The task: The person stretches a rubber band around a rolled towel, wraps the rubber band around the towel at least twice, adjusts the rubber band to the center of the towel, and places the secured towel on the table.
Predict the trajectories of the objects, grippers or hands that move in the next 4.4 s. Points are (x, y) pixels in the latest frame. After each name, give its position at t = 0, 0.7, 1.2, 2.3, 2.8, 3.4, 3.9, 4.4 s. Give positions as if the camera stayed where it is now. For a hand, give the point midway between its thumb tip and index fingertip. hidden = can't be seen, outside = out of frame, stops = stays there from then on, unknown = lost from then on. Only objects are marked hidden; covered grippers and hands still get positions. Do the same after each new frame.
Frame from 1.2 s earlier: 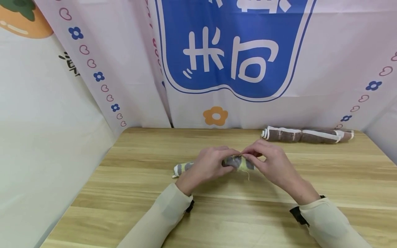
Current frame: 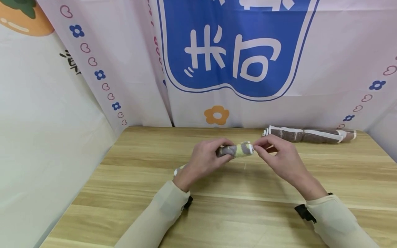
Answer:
yellow and gray rolled towel: (216, 156) (213, 149) (214, 148) (213, 157) (215, 158) (212, 160) (211, 161) (207, 159)
thin yellow rubber band: (247, 146) (242, 147) (237, 150) (235, 146) (238, 149) (232, 152) (227, 159) (228, 153)
left hand: (227, 151) (222, 142) (224, 137) (219, 134) (224, 140) (219, 138) (217, 138) (212, 137)
right hand: (249, 147) (240, 155) (232, 160) (234, 154) (235, 161) (223, 179) (217, 185) (226, 163)

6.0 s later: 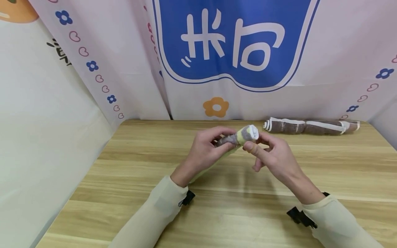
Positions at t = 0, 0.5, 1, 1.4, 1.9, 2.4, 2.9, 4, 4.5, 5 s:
yellow and gray rolled towel: (220, 152) (218, 148) (217, 154) (218, 153) (219, 154) (220, 155) (220, 158) (218, 161) (216, 161) (211, 158)
thin yellow rubber band: (248, 145) (249, 145) (247, 145) (244, 149) (244, 152) (243, 153) (239, 148) (238, 143) (233, 141) (228, 139)
left hand: (231, 139) (232, 142) (234, 150) (235, 151) (238, 151) (237, 151) (231, 139) (227, 134) (222, 128) (214, 123)
right hand: (239, 140) (240, 137) (233, 146) (231, 152) (232, 154) (232, 154) (231, 154) (234, 151) (230, 156) (231, 164)

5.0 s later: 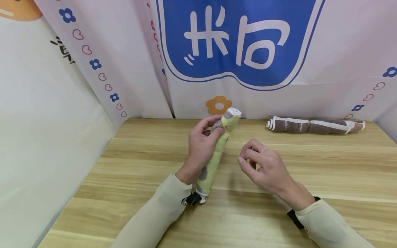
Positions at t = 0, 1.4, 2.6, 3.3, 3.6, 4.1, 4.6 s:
thin yellow rubber band: (231, 138) (226, 135) (235, 141) (239, 144) (236, 143) (232, 143) (234, 139)
left hand: (217, 122) (205, 119) (226, 128) (230, 132) (226, 129) (224, 128) (221, 127)
right hand: (235, 163) (245, 163) (230, 157) (229, 166) (226, 164) (225, 168) (236, 144)

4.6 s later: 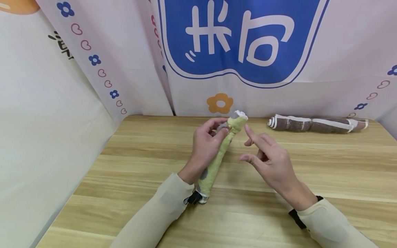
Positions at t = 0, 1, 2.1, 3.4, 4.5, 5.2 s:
yellow and gray rolled towel: (216, 158) (221, 152) (220, 152) (223, 156) (231, 154) (225, 161)
thin yellow rubber band: (236, 138) (254, 140) (249, 144) (249, 152) (246, 146) (242, 141)
left hand: (223, 125) (233, 128) (238, 146) (244, 151) (239, 142) (232, 133)
right hand: (238, 143) (247, 133) (239, 143) (237, 152) stops

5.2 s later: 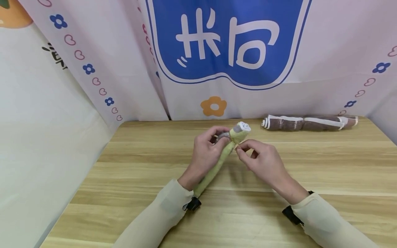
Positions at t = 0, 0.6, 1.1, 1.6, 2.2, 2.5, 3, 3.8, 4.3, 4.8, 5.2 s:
yellow and gray rolled towel: (218, 163) (218, 163) (218, 164) (219, 163) (221, 164) (223, 164) (223, 165) (224, 177) (223, 181) (222, 175) (227, 177)
thin yellow rubber band: (235, 143) (233, 140) (234, 137) (235, 137) (236, 141) (238, 141) (242, 142) (237, 148) (232, 152) (229, 149) (229, 149)
left hand: (224, 135) (222, 133) (224, 133) (225, 134) (228, 137) (231, 137) (233, 139) (232, 139) (226, 139) (223, 135) (225, 135)
right hand: (232, 151) (231, 147) (233, 145) (233, 143) (233, 147) (234, 146) (241, 146) (236, 151) (232, 157) (228, 158) (227, 152)

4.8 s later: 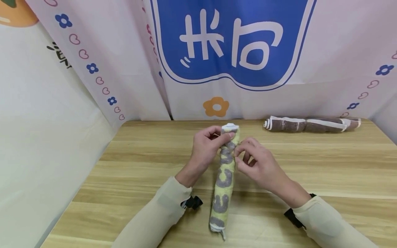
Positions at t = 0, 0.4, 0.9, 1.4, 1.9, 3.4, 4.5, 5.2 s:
yellow and gray rolled towel: (225, 176) (229, 178) (231, 185) (229, 179) (230, 182) (236, 183) (238, 171) (236, 172)
left hand: (225, 135) (228, 135) (228, 141) (225, 136) (225, 138) (230, 142) (227, 134) (228, 136)
right hand: (231, 158) (230, 153) (232, 159) (232, 158) (228, 155) (234, 153) (237, 154) (233, 150)

